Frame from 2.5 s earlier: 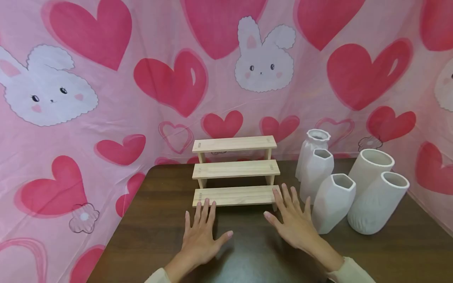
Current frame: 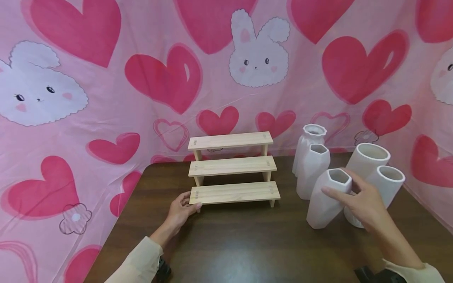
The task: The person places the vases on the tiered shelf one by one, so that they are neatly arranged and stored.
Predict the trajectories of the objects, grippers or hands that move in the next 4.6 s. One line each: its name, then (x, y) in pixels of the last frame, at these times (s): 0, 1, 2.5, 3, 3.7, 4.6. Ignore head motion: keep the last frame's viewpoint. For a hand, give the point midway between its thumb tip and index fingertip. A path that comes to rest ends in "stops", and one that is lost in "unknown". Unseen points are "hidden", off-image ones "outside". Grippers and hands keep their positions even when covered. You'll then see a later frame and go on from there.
white faceted vase: (328, 199) (294, 198) (221, 172) (206, 170) (202, 171) (202, 171)
right hand: (335, 180) (299, 177) (213, 154) (197, 151) (190, 155) (194, 151)

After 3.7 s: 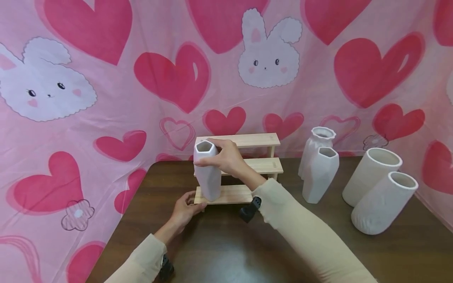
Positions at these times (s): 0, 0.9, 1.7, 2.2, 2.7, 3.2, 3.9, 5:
white tapered textured vase: (383, 204) (383, 204) (383, 204) (383, 204) (383, 204) (383, 204) (384, 201) (349, 199)
right hand: (197, 155) (201, 151) (255, 146) (305, 144) (391, 148) (397, 167) (395, 184) (360, 182)

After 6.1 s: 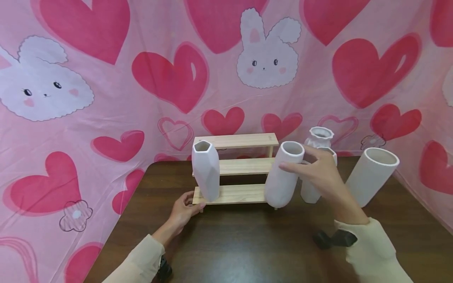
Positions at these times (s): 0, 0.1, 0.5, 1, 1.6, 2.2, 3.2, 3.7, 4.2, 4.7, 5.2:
white tapered textured vase: (283, 175) (278, 174) (261, 171) (253, 171) stops
white faceted vase: (314, 186) (314, 186) (314, 186) (314, 186) (314, 186) (314, 186) (314, 186) (314, 186) (314, 186) (321, 171) (321, 171)
right hand: (285, 154) (279, 153) (259, 153) (249, 153) (248, 153) (250, 154) (278, 148) (320, 137) (329, 151) (323, 157) (322, 156)

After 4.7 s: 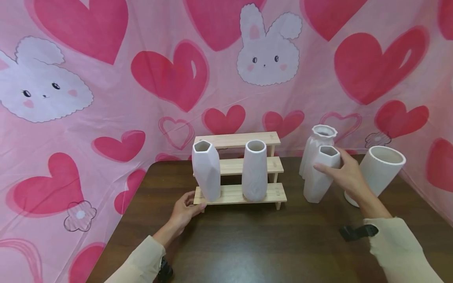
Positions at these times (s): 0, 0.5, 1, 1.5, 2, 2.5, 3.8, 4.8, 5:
white faceted vase: (321, 174) (321, 174) (322, 167) (319, 154) (301, 127) (280, 114) (229, 129) (220, 137) (219, 137)
right hand: (326, 156) (325, 155) (328, 147) (325, 131) (307, 102) (281, 89) (220, 109) (210, 119) (208, 119)

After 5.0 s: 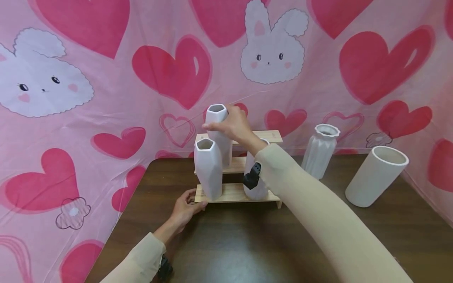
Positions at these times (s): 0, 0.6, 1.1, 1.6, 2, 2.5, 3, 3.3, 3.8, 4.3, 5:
wide white cylindrical vase: (376, 176) (376, 176) (376, 176) (376, 176) (376, 176) (376, 176) (376, 176) (383, 178) (382, 178) (380, 176) (362, 162)
right hand: (209, 118) (212, 115) (237, 104) (275, 110) (315, 117) (375, 128) (384, 145) (384, 151) (385, 151) (383, 148) (370, 132)

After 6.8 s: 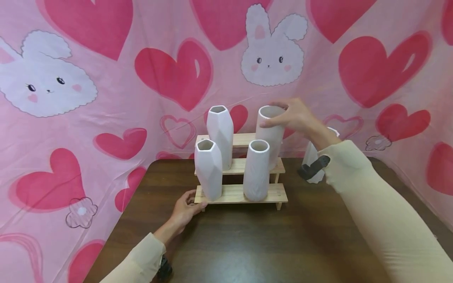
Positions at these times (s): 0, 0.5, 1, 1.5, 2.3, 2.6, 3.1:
right hand: (264, 113) (259, 113) (263, 107) (296, 100) (323, 120) (324, 131) (322, 134)

